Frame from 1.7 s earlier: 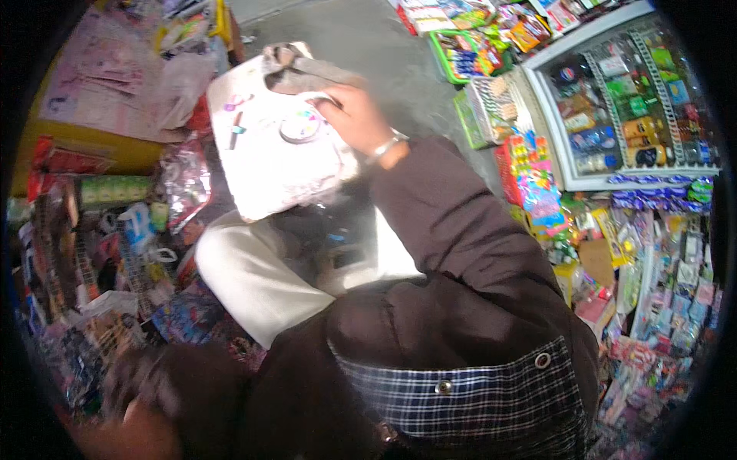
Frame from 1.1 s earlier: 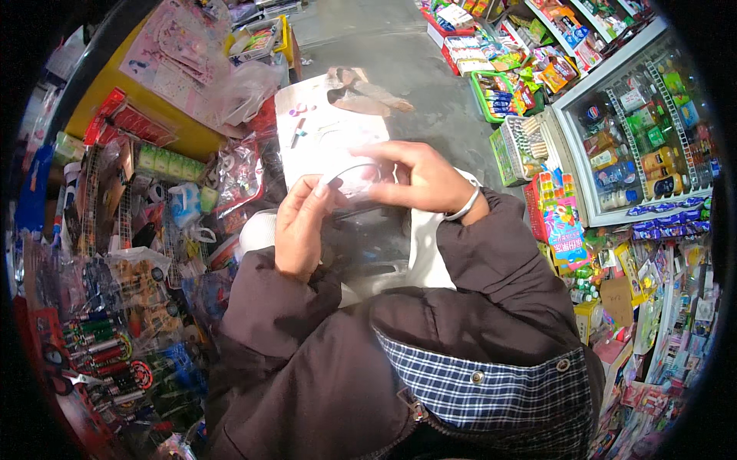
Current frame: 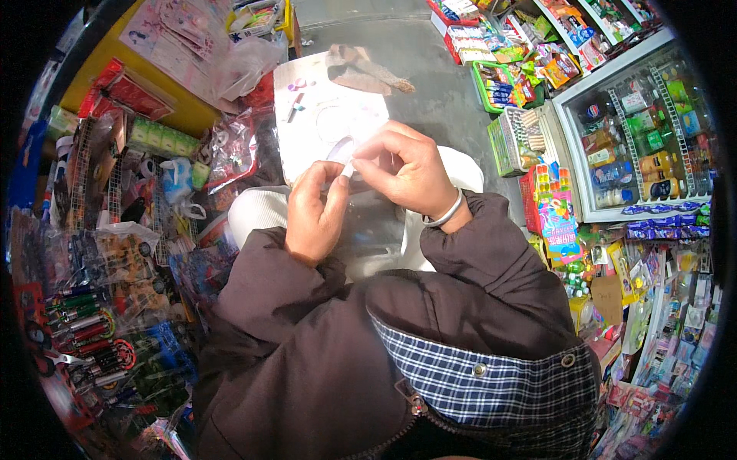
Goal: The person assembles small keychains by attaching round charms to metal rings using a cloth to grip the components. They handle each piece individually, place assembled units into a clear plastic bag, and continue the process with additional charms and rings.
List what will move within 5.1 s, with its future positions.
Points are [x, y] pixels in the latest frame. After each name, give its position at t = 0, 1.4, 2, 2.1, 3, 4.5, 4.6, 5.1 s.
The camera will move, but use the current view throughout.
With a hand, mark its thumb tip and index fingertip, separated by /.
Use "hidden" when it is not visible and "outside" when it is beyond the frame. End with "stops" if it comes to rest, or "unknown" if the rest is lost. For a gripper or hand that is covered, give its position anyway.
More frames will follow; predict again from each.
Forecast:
pale bangle ring: [344, 158] [313, 89] [314, 74] stops
round white case with multicolored segments: [337, 122] [360, 115] [368, 99] [366, 100] [337, 98] [343, 105] stops
left hand: [341, 182]/[340, 176] [313, 113]/[317, 103] [330, 101]/[328, 78] [337, 105]/[339, 89] [325, 101]/[327, 106] [331, 105]/[333, 111] stops
right hand: [362, 164]/[362, 156] [359, 127]/[365, 83] [382, 87]/[363, 80] [381, 86]/[356, 82] [344, 91]/[346, 89] [346, 100]/[349, 96] [347, 101]/[349, 97] [349, 92]/[350, 89]

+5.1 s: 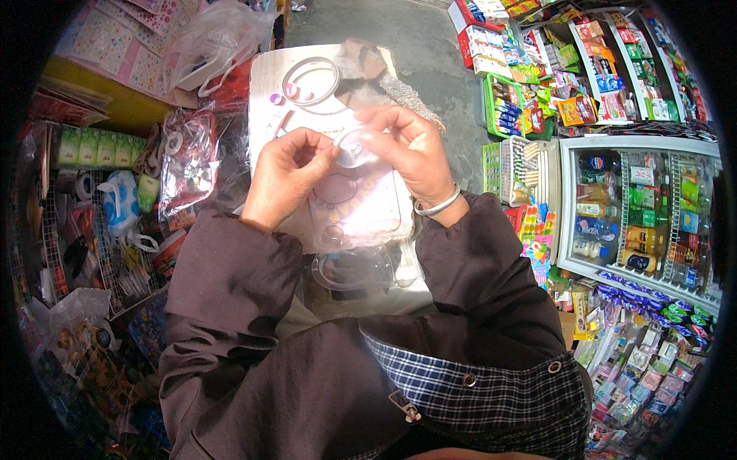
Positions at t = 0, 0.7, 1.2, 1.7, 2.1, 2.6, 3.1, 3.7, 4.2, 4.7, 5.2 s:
round white case with multicolored segments: [352, 148] [351, 145] [357, 135] [350, 144] [349, 145] [355, 154] [338, 138] [349, 140] [352, 141] [345, 141] [345, 145]
left hand: [334, 150]/[333, 151] [332, 152]/[329, 146] [350, 164]/[343, 128] [356, 173]/[343, 115] [354, 173]/[343, 119] [353, 178]/[353, 129] [339, 167]/[339, 113] [348, 171]/[338, 119] [323, 149]/[323, 138] [324, 157]/[320, 142] [321, 167]/[323, 151]
right hand: [367, 139]/[369, 133] [370, 136]/[383, 112] [378, 127]/[393, 104] [374, 131]/[384, 108] [365, 142]/[367, 144] [365, 142]/[368, 135] [376, 131]/[385, 104] [374, 131]/[387, 106] [378, 131]/[391, 103] [374, 136]/[386, 104] [377, 134]/[385, 104]

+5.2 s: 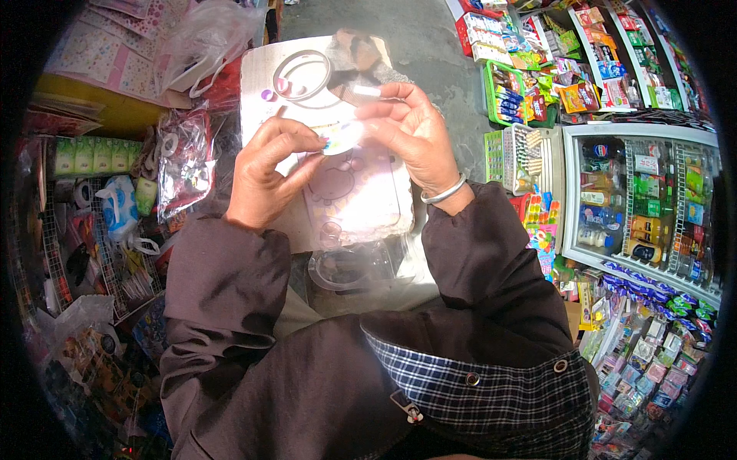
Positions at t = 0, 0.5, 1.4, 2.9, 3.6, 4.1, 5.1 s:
round white case with multicolored segments: [340, 138] [340, 143] [342, 139] [331, 173] [328, 172] stops
left hand: [317, 162]/[317, 146] [327, 160]/[335, 125] [328, 135]/[342, 128] [323, 190]/[334, 155] [324, 195]/[328, 139] [322, 192]/[326, 136] [325, 189]/[328, 138]
right hand: [372, 126]/[380, 95] [367, 121]/[373, 97] [356, 134]/[358, 128] [373, 119]/[373, 118] stops

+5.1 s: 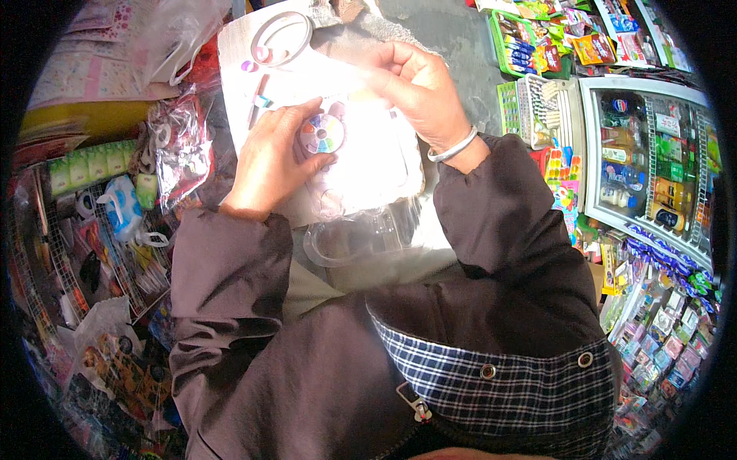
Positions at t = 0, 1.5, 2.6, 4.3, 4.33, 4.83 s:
round white case with multicolored segments: [322, 133] [321, 127] [313, 129] [340, 108] stops
clear plastic blister tray: [356, 164] [356, 179] [347, 150] [352, 155] [351, 155] [348, 144]
left hand: [323, 157]/[319, 102] [256, 163]/[266, 136] [291, 173]/[289, 135] [301, 182]/[301, 178] [300, 185]/[301, 182] [280, 162]/[295, 145]
right hand: [358, 74]/[363, 76] [446, 216]/[401, 131] [383, 109]/[395, 51] [391, 75]/[371, 46] [386, 76]/[368, 48] [372, 90]/[362, 56]

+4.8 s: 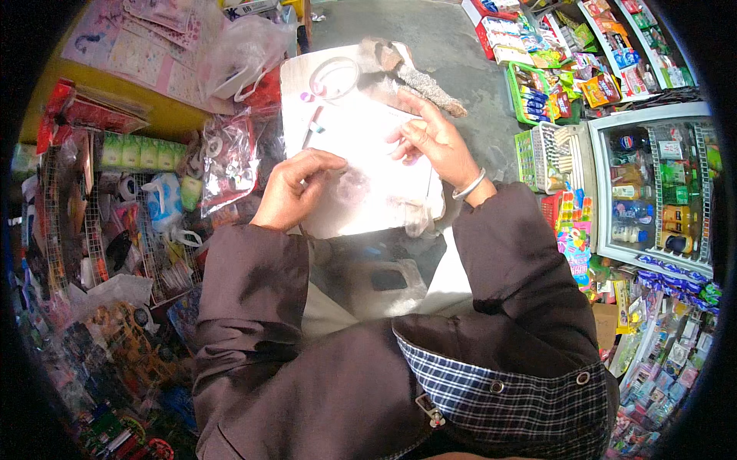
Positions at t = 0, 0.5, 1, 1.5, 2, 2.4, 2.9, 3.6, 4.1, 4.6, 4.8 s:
clear plastic blister tray: [383, 170] [387, 170] [389, 171] [388, 176] [388, 173] [390, 176] [386, 182] [384, 212] [385, 212] [381, 201] [379, 195]
small round purple charm: [306, 97] [303, 97] [300, 99] [358, 147] [362, 136] [366, 142] [369, 158] hidden hidden hidden [371, 207]
left hand: [325, 179]/[341, 165] [309, 103]/[296, 98] [300, 103]/[294, 99] [362, 160]/[359, 137] [353, 140]/[364, 128] [360, 148]/[363, 140] [349, 160]/[345, 137] [350, 227]/[352, 206] [350, 215]/[355, 196] [347, 208]/[361, 196] [329, 193]/[352, 184]
right hand: [405, 126]/[398, 99] [401, 131]/[397, 99] [403, 131]/[400, 98] [394, 137]/[391, 100] [391, 142]/[393, 91] [382, 151]/[382, 91] [373, 168]/[365, 111] [383, 189]/[378, 135] [382, 212]/[374, 168] [385, 209]/[378, 184] [378, 202]/[366, 161]

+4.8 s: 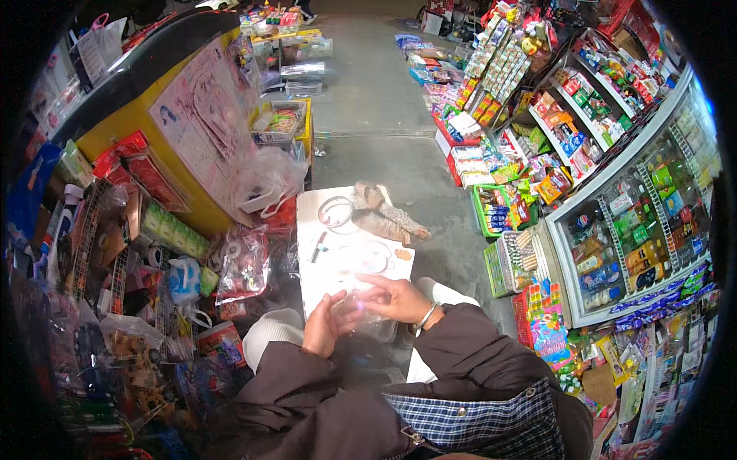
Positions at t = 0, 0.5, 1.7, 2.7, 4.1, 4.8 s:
clear plastic blister tray: [366, 299] [367, 293] [376, 293] [377, 293] [375, 290] [374, 282]
small round purple charm: [360, 305] hidden hidden hidden [365, 288] hidden
left hand: [329, 296]/[346, 292] [353, 290]/[351, 272] [359, 282]/[355, 268] [358, 283]/[354, 270] [363, 296]/[350, 270] [316, 278]/[314, 266]
right hand: [366, 302]/[357, 273] [372, 291]/[368, 261] [375, 284]/[377, 252] [375, 287]/[375, 252] [373, 290]/[372, 255] [391, 265]/[402, 227]

